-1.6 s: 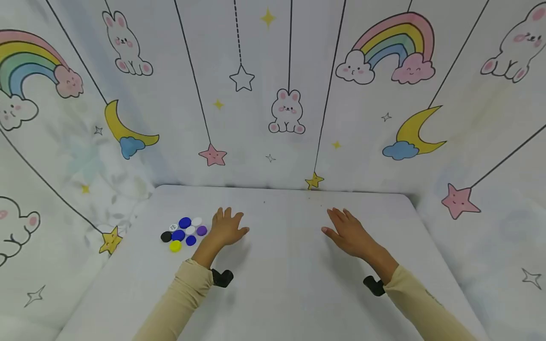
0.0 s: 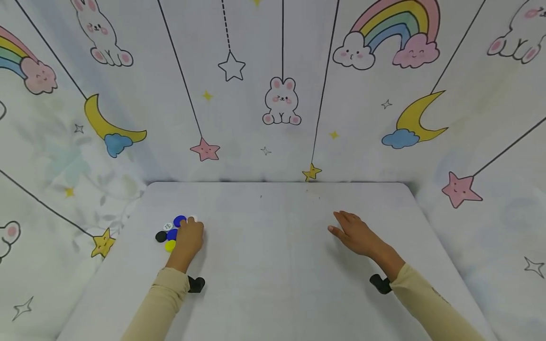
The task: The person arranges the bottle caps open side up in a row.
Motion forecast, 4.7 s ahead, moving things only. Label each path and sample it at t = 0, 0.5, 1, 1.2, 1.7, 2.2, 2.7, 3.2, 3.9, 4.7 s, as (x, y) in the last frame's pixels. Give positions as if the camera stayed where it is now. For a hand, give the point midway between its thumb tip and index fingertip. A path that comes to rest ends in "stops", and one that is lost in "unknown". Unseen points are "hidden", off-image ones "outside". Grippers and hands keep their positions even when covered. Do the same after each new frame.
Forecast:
purple bottle cap: hidden hidden hidden hidden (210, 221) (215, 214) (215, 210) (218, 205) (227, 209) (238, 208)
left hand: (198, 233) (199, 235) (201, 230) (201, 231) (212, 220) (217, 213) (216, 210) (220, 206) (228, 211) (239, 214)
right hand: (335, 222) (338, 225) (339, 226) (340, 228) (327, 224) (330, 225) (324, 231) (316, 240) (320, 239) (315, 235)

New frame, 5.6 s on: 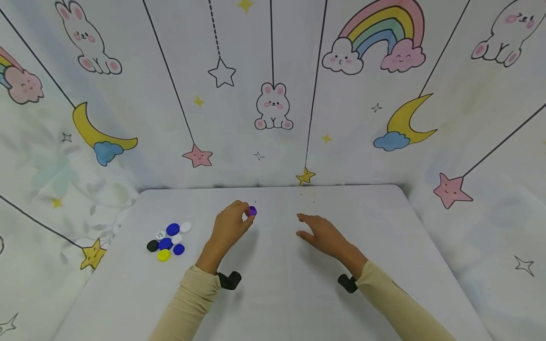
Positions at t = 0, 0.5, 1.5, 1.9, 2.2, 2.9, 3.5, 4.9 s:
purple bottle cap: (251, 211) (260, 216) (278, 228) (277, 227) (275, 224) (265, 220) (264, 219) hidden
left hand: (252, 218) (261, 223) (278, 235) (276, 234) (274, 231) (266, 221) (264, 220) (260, 225)
right hand: (299, 227) (297, 228) (284, 230) (278, 232) (274, 229) (266, 222) stops

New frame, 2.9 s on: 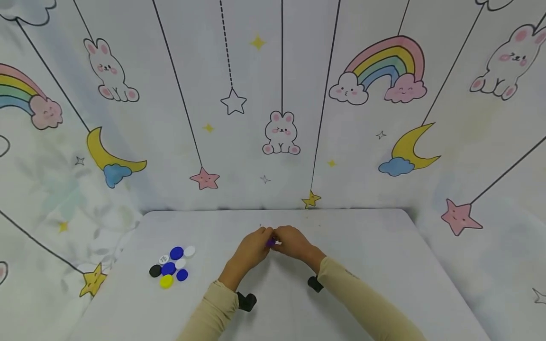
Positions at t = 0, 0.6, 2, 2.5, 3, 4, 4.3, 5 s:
left hand: (272, 243) (271, 242) (266, 247) (267, 243) (222, 240) (204, 249) (202, 251) (201, 252)
right hand: (273, 245) (271, 244) (269, 246) (275, 245) (282, 251) (291, 253) (292, 256) (295, 253)

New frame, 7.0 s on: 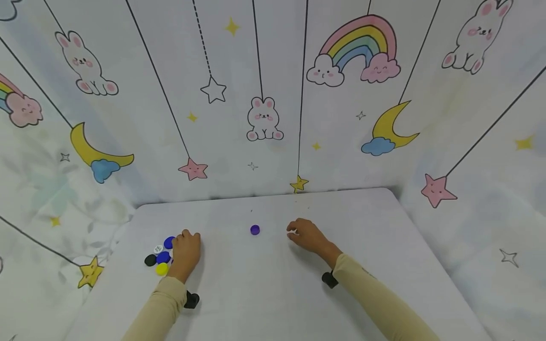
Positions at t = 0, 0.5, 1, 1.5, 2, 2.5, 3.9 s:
white bottle cap: hidden hidden (193, 230) (197, 230) (212, 237) (220, 235) (254, 226)
left hand: (194, 244) (192, 246) (198, 241) (202, 240) (211, 239) (223, 234) (257, 227)
right hand: (290, 235) (289, 237) (288, 238) (288, 239) (290, 240) (287, 241) (274, 231)

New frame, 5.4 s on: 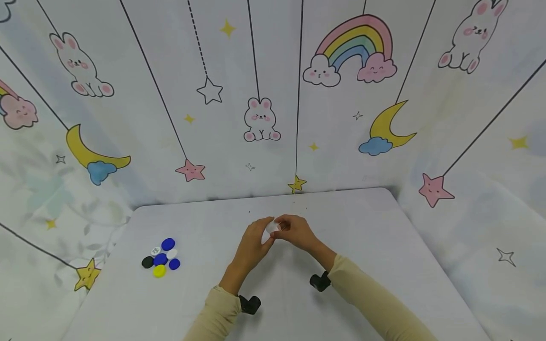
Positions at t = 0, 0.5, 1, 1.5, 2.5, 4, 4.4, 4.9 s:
white bottle cap: (273, 228) (272, 235) (271, 239) (269, 241) (269, 235) (266, 232) (265, 231) (264, 235)
left hand: (275, 229) (270, 234) (270, 238) (270, 240) (270, 236) (266, 232) (267, 233) (260, 238)
right hand: (274, 230) (273, 238) (272, 242) (272, 243) (272, 237) stops

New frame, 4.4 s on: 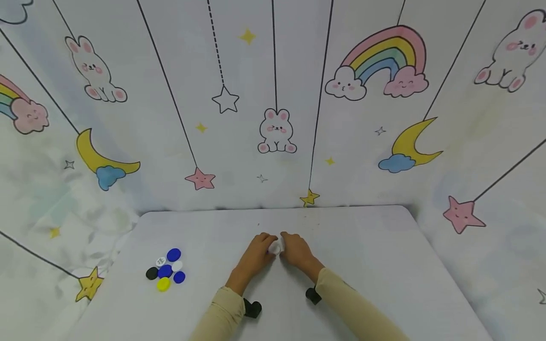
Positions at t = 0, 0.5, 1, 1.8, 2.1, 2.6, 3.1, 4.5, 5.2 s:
white bottle cap: (177, 266) (177, 266) (177, 266) hidden hidden (207, 253) (224, 253) (241, 259) (258, 262)
left hand: (277, 249) (271, 255) (226, 259) (189, 272) (189, 271) (208, 255) (225, 254) (246, 262) (263, 266)
right hand: (282, 246) (283, 251) (286, 259) (289, 267) stops

